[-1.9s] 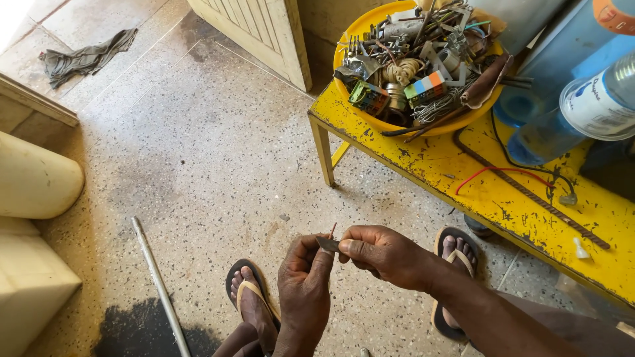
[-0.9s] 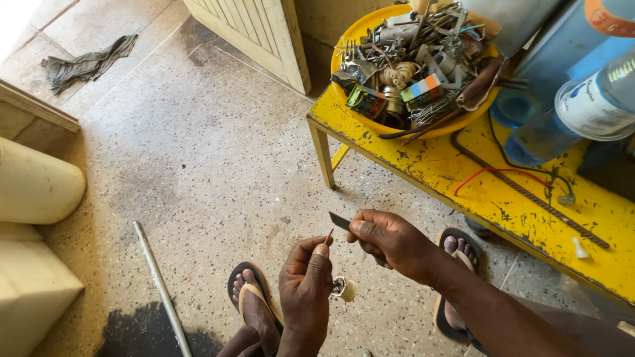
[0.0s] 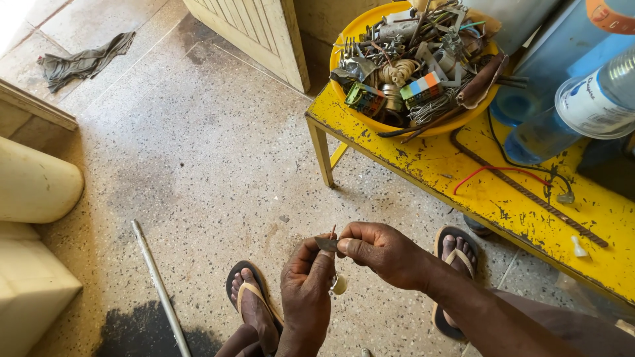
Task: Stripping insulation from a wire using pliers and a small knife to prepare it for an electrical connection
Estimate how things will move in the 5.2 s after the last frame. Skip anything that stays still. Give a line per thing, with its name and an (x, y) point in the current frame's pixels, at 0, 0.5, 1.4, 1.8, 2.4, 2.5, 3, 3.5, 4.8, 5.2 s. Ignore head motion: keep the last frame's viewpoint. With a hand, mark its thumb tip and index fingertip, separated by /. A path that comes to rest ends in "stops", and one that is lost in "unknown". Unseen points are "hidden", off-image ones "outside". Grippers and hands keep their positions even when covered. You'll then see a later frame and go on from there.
small dark knife blade: (328, 245) (329, 240) (327, 234) (362, 179) (324, 245) (325, 244) (325, 243) (366, 176) (344, 222) (351, 216)
wire with cream lamp holder: (338, 284) (343, 293) (342, 287) (345, 280) (342, 287) (341, 288) (340, 295) (343, 287) (347, 290) (344, 242)
left hand: (329, 249)/(337, 242) (331, 247)/(337, 236) (327, 245)/(329, 235) (322, 252)/(328, 245) (317, 243)/(324, 243) (320, 243)/(331, 247) (327, 244)/(340, 237) (319, 250)/(331, 239) (322, 247)/(328, 242) (343, 253)/(346, 247)
right hand: (340, 244)/(341, 257) (341, 238)/(346, 252) (339, 233)/(344, 247) (378, 193)/(372, 208) (335, 246)/(335, 259) (335, 245)/(336, 260) (336, 243)/(338, 257) (378, 194)/(370, 211) (339, 236)/(331, 232) (346, 231)/(349, 236)

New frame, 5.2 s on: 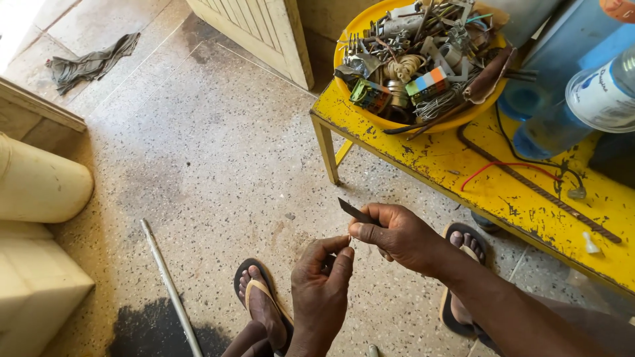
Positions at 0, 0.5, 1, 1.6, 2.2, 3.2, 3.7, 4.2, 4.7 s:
small dark knife blade: (357, 213) (345, 210) (332, 244) (331, 238) (339, 219) (333, 240) (333, 239) (335, 233) (347, 211)
wire with cream lamp holder: (350, 239) (355, 313) (362, 307) (349, 298) (349, 297) (351, 295) (349, 295) (357, 300) (366, 307)
left hand: (350, 250)/(352, 244) (333, 242)/(342, 248) (332, 240)/(340, 246) (339, 246)/(343, 242) (343, 246)/(344, 242) (332, 240)/(341, 232) (333, 241)/(343, 232) (330, 244)/(340, 234) (330, 242)/(331, 238)
right hand: (352, 228)/(355, 233) (355, 219)/(350, 230) (343, 244)/(344, 261) (343, 236)/(349, 252) (350, 224)/(352, 242) (344, 239)/(347, 257) (345, 236)/(347, 251) (346, 231)/(350, 246) (357, 225)/(349, 227)

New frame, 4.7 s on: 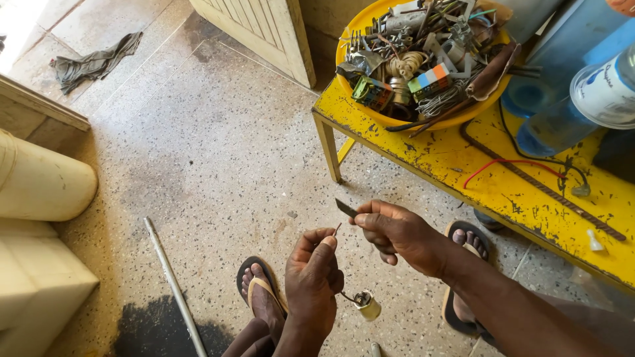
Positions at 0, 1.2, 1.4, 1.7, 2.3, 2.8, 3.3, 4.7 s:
small dark knife blade: (348, 209) (340, 219) (355, 195) (347, 222) (332, 241) (384, 164) (334, 246) (337, 236)
wire with cream lamp holder: (367, 305) (340, 304) (357, 309) (343, 294) (369, 301) (369, 310) (374, 317) (368, 304)
left hand: (332, 240)/(333, 236) (340, 250)/(353, 242) (341, 245)/(349, 238) (329, 240)/(332, 240) (335, 244)/(336, 246) (331, 246)/(334, 246) (333, 246)/(337, 245) (332, 243)/(335, 239)
right hand: (359, 223)/(351, 225) (358, 219)/(355, 239) (370, 201)/(363, 216) (359, 225)/(358, 237) (345, 241)/(347, 253) (394, 188)/(388, 198) (346, 242)/(352, 255) (352, 234)/(356, 244)

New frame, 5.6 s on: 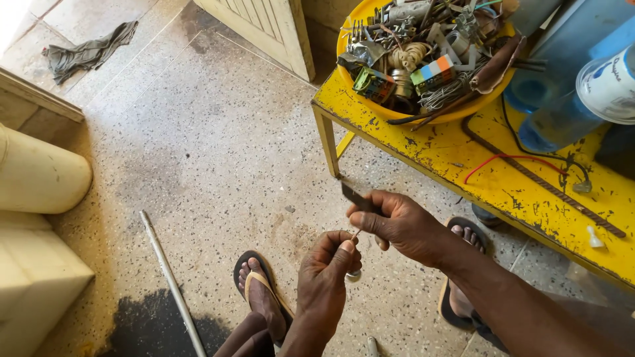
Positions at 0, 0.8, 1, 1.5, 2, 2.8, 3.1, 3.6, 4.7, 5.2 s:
small dark knife blade: (358, 199) (331, 235) (344, 208) (353, 209) (340, 235) (349, 196) (341, 209) (331, 232) (354, 212) (357, 182)
wire with cream lamp holder: (353, 275) (357, 302) (346, 289) (347, 286) (356, 294) (345, 294) (348, 295) (347, 294) (347, 235) (345, 233)
left hand: (348, 242)/(354, 242) (332, 236)/(339, 238) (331, 236)/(337, 237) (340, 235)/(346, 241) (331, 233)/(341, 236) (330, 233)/(339, 236) (331, 233)/(340, 236) (333, 232)/(337, 240) (345, 237)/(349, 253) (342, 241)/(346, 248)
right hand: (354, 217)/(351, 217) (344, 233)/(350, 251) (359, 213)/(356, 229) (347, 227)/(344, 229) (352, 228)/(355, 253) (356, 208)/(349, 214) (351, 217)/(346, 232) (341, 230)/(346, 247) (344, 221)/(351, 233) (367, 193)/(360, 211)

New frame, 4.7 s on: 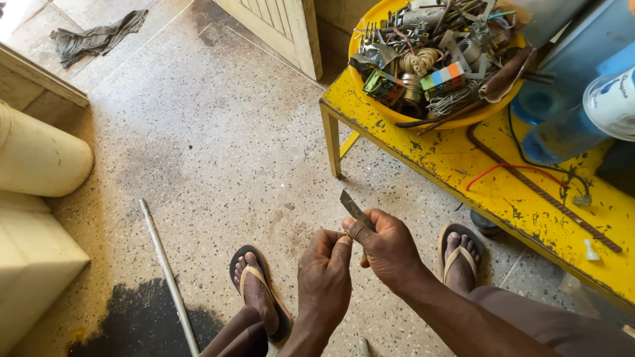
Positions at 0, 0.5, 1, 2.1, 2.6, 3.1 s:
small dark knife blade: (356, 211) (361, 182) (334, 237) (351, 210) (349, 214) (357, 233)
wire with cream lamp holder: (348, 234) (346, 231) (343, 290) (345, 296) (343, 297) (286, 279)
left hand: (346, 235)/(349, 252) (342, 240)/(346, 247) (340, 236)/(340, 240) (339, 237)/(342, 239) (338, 236)/(342, 247) (352, 246)/(349, 251)
right hand: (346, 220)/(352, 232) (371, 194)/(362, 211) (345, 237)/(352, 258) (346, 226)/(341, 228) (347, 234)/(339, 231) (367, 246)/(372, 246)

